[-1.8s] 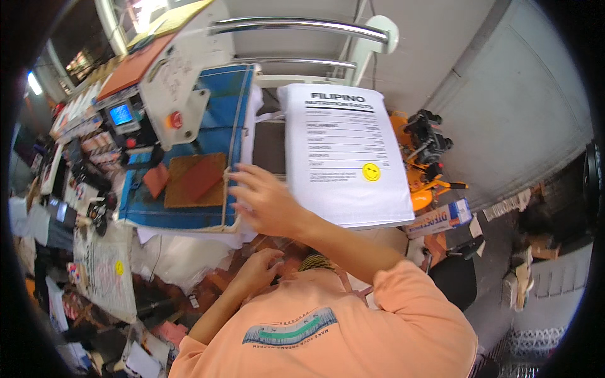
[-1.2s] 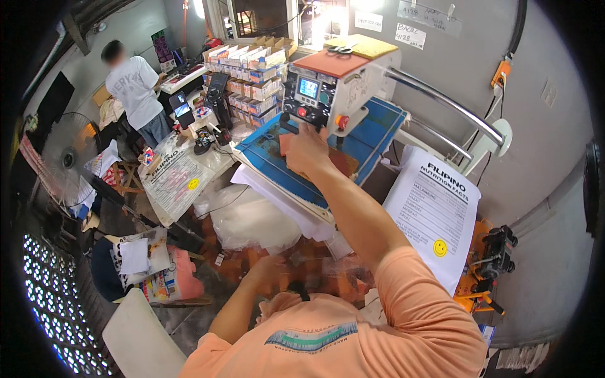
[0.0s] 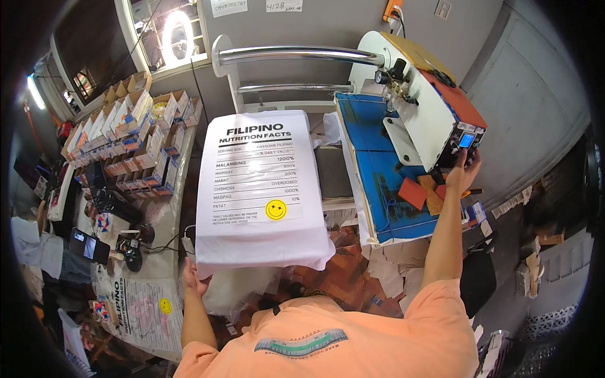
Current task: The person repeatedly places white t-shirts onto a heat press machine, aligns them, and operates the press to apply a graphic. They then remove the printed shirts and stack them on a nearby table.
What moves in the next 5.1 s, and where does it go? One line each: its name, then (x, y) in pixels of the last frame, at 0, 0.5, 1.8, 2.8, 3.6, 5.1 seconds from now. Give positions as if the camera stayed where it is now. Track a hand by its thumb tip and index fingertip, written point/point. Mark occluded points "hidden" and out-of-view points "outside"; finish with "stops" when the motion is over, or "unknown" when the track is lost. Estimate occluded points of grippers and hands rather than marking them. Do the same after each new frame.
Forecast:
white t-shirt with nutrition facts print: (260, 184) (255, 201) outside outside outside hidden
plain white t-shirt: outside outside outside outside (240, 325) (324, 311)
left hand: (190, 258)/(200, 258) (162, 258)/(166, 257) outside outside outside (339, 321)/(331, 314)
right hand: (464, 150)/(476, 149) (320, 251)/(325, 248) outside (325, 304)/(326, 298) (224, 338)/(213, 321) (341, 321)/(343, 310)

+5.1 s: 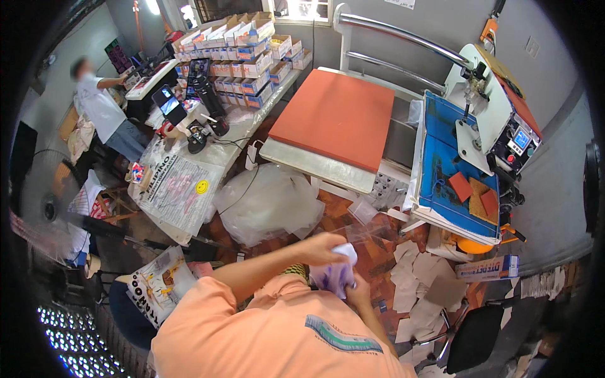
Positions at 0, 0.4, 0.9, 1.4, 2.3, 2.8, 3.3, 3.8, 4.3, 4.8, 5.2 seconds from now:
plain white t-shirt: (334, 269) (326, 226) (308, 188) (307, 159) (338, 153) (333, 157) (329, 165) (329, 165) (326, 166) (326, 169) (333, 167)
small red square pad: (460, 186) (460, 186) (460, 186) (460, 186) (460, 186) (460, 186) (460, 186) (438, 171) (329, 88) hidden hidden
left hand: (346, 260)/(342, 252) (273, 198)/(272, 188) (232, 152)/(234, 148) (230, 113)/(229, 111) (265, 126)/(276, 135) (251, 124)/(258, 131) (239, 143)/(243, 150) (282, 120)/(283, 120) (323, 79)/(327, 76) (332, 113)/(335, 109) (337, 112)/(337, 111)
right hand: (343, 286)/(350, 277) (374, 257)/(378, 253) (402, 227)/(404, 222) (419, 185)/(423, 181) (401, 161)/(393, 164) (414, 184)/(409, 187) (431, 171)/(434, 172) (426, 169)/(437, 167) (347, 113)/(351, 109) (349, 117)/(349, 114) (358, 118)/(357, 116)

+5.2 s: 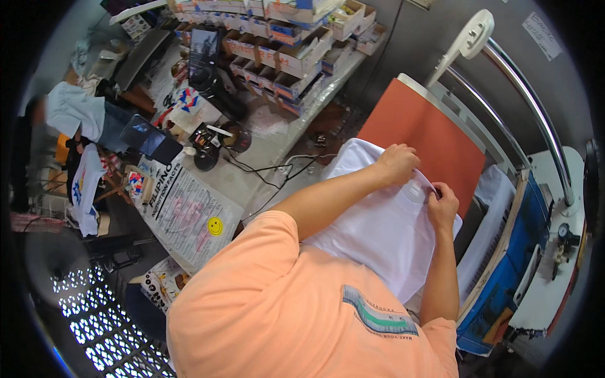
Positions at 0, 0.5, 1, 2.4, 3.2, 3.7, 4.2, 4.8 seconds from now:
left hand: (412, 171)/(412, 168) (404, 174)/(404, 168) (400, 177)/(401, 169) outside outside outside outside outside
right hand: (435, 192)/(434, 186) (430, 194)/(430, 191) (423, 200)/(424, 196) (399, 194)/(417, 182) stops

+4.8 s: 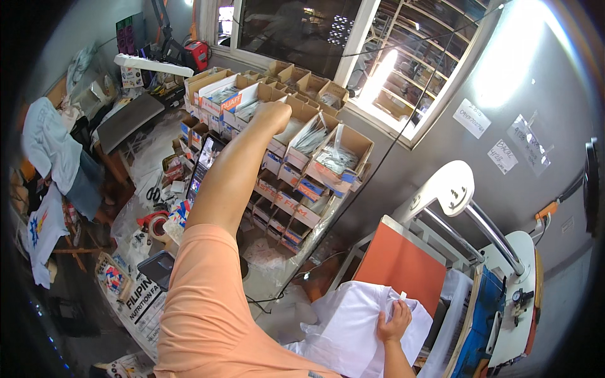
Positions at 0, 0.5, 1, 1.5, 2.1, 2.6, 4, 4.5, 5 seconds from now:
small neck label transfer strip: hidden (284, 103) (275, 105) (330, 199) (390, 312) (389, 322) (398, 305) stops
left hand: (274, 122)/(278, 120) (283, 104)/(282, 103) (276, 97)/(275, 98) (366, 308)/(365, 306) (385, 319)/(384, 319) (387, 328)/(385, 328) (384, 316)/(391, 305) (383, 317)/(391, 306) (394, 304)/(395, 299)
right hand: (382, 315)/(396, 304) (381, 313)/(395, 303) (380, 312)/(394, 302) (399, 318)/(405, 312) (388, 347)/(384, 346) (393, 331)/(387, 332) (387, 323)/(400, 312) (388, 324)/(400, 313) (444, 323)/(448, 323)

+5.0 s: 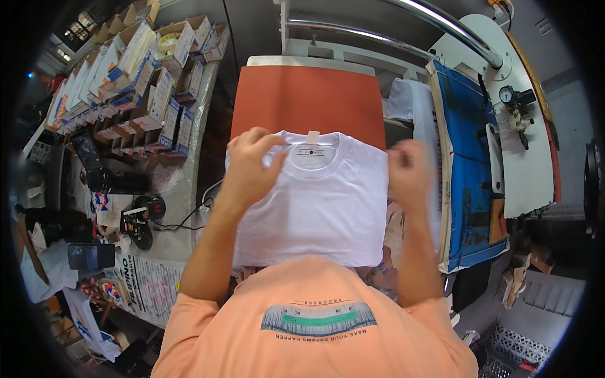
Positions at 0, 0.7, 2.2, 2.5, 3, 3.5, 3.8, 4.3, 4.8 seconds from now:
sliding heat press head with blue plate: (494, 151) (501, 168) (401, 227) stops
white t-shirt with nutrition facts print: (421, 132) (421, 132) (470, 203) (493, 223) outside outside outside outside outside
left hand: (279, 156)/(279, 149) (223, 246)/(221, 242) (398, 219)/(390, 215) (435, 242)/(435, 229) outside outside (447, 361)/(447, 360) outside outside
right hand: (398, 157)/(405, 155) (506, 207)/(503, 215) (463, 212)/(470, 200) (513, 201)/(510, 182) unknown

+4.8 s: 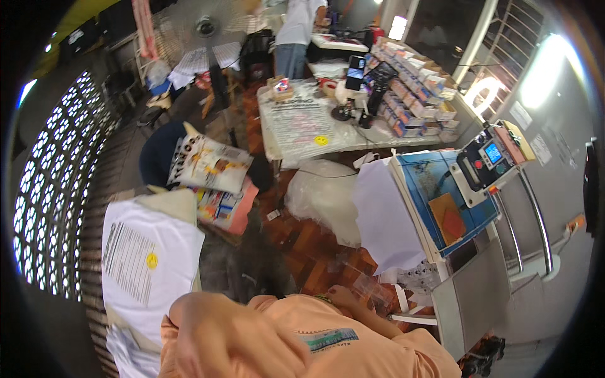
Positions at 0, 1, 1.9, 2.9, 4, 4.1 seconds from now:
sliding heat press head with blue plate: (468, 180) (476, 170) (479, 163) (475, 152) (483, 165) (483, 165)
left hand: outside (246, 260)/(244, 264) (331, 230)/(329, 231) (343, 212)/(339, 213) (334, 205)/(334, 207) (336, 202)/(335, 204)
right hand: (326, 297)/(330, 295) (459, 173)/(468, 171) (451, 167)/(460, 169) (452, 165)/(458, 174) stops

